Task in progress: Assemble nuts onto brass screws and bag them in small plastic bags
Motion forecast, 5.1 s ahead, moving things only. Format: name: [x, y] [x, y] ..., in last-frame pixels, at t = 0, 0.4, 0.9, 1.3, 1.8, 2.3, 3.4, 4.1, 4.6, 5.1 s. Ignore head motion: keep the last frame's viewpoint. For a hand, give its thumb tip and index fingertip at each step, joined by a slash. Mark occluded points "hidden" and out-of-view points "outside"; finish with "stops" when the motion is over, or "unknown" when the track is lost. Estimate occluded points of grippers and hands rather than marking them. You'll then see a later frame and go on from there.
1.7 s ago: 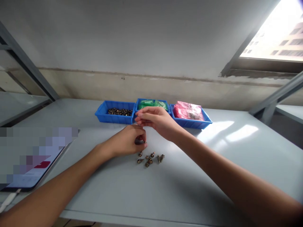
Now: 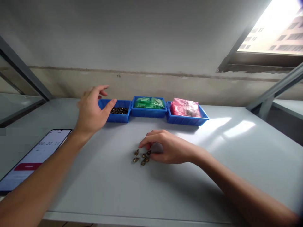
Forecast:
brass screw with nut: [149, 152] [145, 147] [146, 130] [152, 125] [144, 133] [120, 99] hidden hidden hidden hidden
brass screw with nut: [136, 152] [136, 152] [136, 152] [139, 152] [141, 150] [139, 148] [142, 128] [142, 130] hidden hidden
left hand: [115, 100]/[112, 89] [138, 134]/[143, 136] [130, 151]/[141, 153] [134, 153]/[142, 156] [136, 152]/[140, 153] [137, 151]/[138, 152] [140, 128]/[142, 131] [141, 129]/[142, 132] [113, 100]/[111, 94] [137, 152]/[135, 149]
right hand: [155, 154]/[140, 151] [151, 148]/[144, 150] [148, 133]/[146, 131] [154, 125]/[151, 122] [146, 131]/[145, 137] [124, 92]/[123, 95] [149, 134]/[148, 140] [148, 140]/[146, 145] [148, 141]/[147, 146] [146, 154]/[143, 151]

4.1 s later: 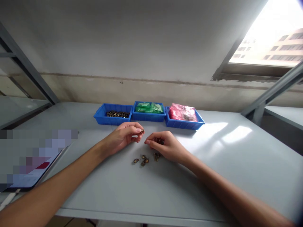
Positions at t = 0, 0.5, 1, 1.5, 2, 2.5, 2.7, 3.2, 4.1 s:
brass screw with nut: [135, 161] [135, 161] [135, 161] [138, 156] [139, 151] [139, 150] [140, 150] [140, 149] [143, 142]
brass screw with nut: [143, 157] [143, 157] [143, 157] [143, 156] [144, 150] [149, 137] [149, 137] [140, 132] hidden
left hand: [142, 131]/[142, 134] [117, 104]/[115, 99] [138, 152]/[136, 150] [134, 159]/[135, 157] [135, 152]/[140, 153] [136, 152]/[141, 152] [138, 151]/[141, 150] [136, 150]/[138, 150] [140, 142]/[142, 143]
right hand: [148, 142]/[146, 147] [148, 143]/[147, 148] [146, 154]/[143, 152] [147, 161]/[142, 157] [146, 150]/[144, 150] [153, 138]/[151, 134] [153, 138]/[152, 134] [140, 133]/[140, 131] [152, 137]/[150, 139]

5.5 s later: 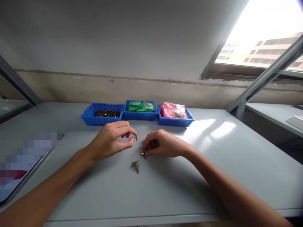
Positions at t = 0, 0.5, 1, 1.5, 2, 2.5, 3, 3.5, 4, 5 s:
brass screw with nut: [145, 151] [144, 150] [146, 134] [145, 134] [143, 136] [134, 129] hidden hidden hidden hidden
brass screw with nut: [134, 164] [134, 164] [134, 164] [134, 164] [135, 162] [136, 156] [133, 153] [139, 143] [138, 136] [111, 107]
left hand: [131, 137]/[136, 137] [100, 108]/[102, 105] [131, 135]/[134, 136] [136, 171]/[138, 158] [135, 166]/[139, 164] [135, 159]/[134, 159] [135, 158]/[133, 156] [139, 145]/[140, 144] [138, 135]/[144, 131] [109, 106]/[109, 103]
right hand: [146, 156]/[144, 152] [146, 152]/[145, 150] [144, 138]/[147, 136] [142, 138]/[146, 134] [140, 140]/[146, 134] [132, 128]/[137, 128] [122, 114]/[124, 118] [141, 138]/[140, 141] [142, 159]/[138, 148] [144, 160]/[141, 153]

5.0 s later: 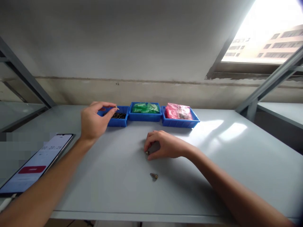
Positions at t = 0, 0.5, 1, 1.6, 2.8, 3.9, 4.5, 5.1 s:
brass screw with nut: [148, 153] [146, 143] [145, 131] [144, 131] hidden hidden hidden hidden
brass screw with nut: [154, 176] [154, 176] [154, 176] [155, 170] [145, 155] [136, 128] [136, 120] hidden
left hand: [116, 109]/[116, 106] [149, 154]/[151, 152] [151, 180]/[156, 172] [154, 173]/[158, 177] [145, 156]/[148, 158] [137, 126]/[141, 127] [139, 123]/[138, 123] [137, 131]/[133, 136]
right hand: [149, 160]/[146, 153] [149, 151]/[149, 149] [144, 134]/[142, 130] [145, 134]/[140, 127] [124, 113]/[122, 117] [149, 134]/[147, 138] [150, 134]/[147, 138] [154, 132]/[152, 136]

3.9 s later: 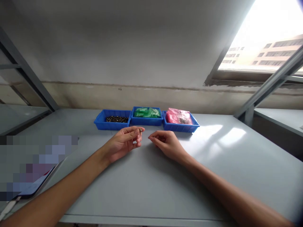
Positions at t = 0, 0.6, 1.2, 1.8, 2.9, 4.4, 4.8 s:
brass screw with nut: [141, 132] [140, 125] hidden hidden hidden hidden hidden
blue plastic bin: [181, 125] [181, 125] [181, 125] [186, 127] [182, 143] [171, 133] [170, 134]
stack of pink plastic bags: [178, 117] [178, 117] [178, 117] [178, 117] [176, 132] [151, 128] [152, 130]
left hand: [140, 130]/[144, 131] [142, 127]/[141, 127] [139, 135]/[135, 140] [139, 140]/[133, 145] [181, 155]/[181, 125] [170, 149]/[155, 115] [171, 154]/[158, 115]
right hand: [152, 138]/[149, 142] [152, 138]/[149, 141] [156, 136]/[154, 139] [172, 127]/[171, 119] [192, 119]/[183, 126] [171, 138]/[174, 109] [171, 139]/[174, 109]

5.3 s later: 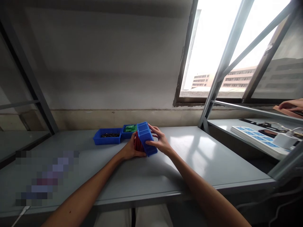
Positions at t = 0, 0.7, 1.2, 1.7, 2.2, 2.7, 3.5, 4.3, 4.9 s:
blue plastic bin: [147, 139] [149, 138] [150, 138] [152, 138] [154, 137] [155, 137] [148, 140] [143, 140] [143, 139]
left hand: [147, 155]/[141, 132] [147, 155]/[143, 136] [148, 156]/[143, 136] [148, 156]/[144, 136] [147, 155]/[143, 135] [148, 155]/[144, 136] [147, 149]/[140, 133] [146, 145]/[134, 127] [142, 141]/[135, 129]
right hand: [146, 142]/[147, 124] [149, 140]/[149, 124] [150, 142]/[149, 124] [152, 143]/[149, 126] [155, 140]/[152, 123] [156, 139]/[153, 123] [150, 139]/[149, 126] [144, 143]/[144, 126] [144, 144]/[146, 126]

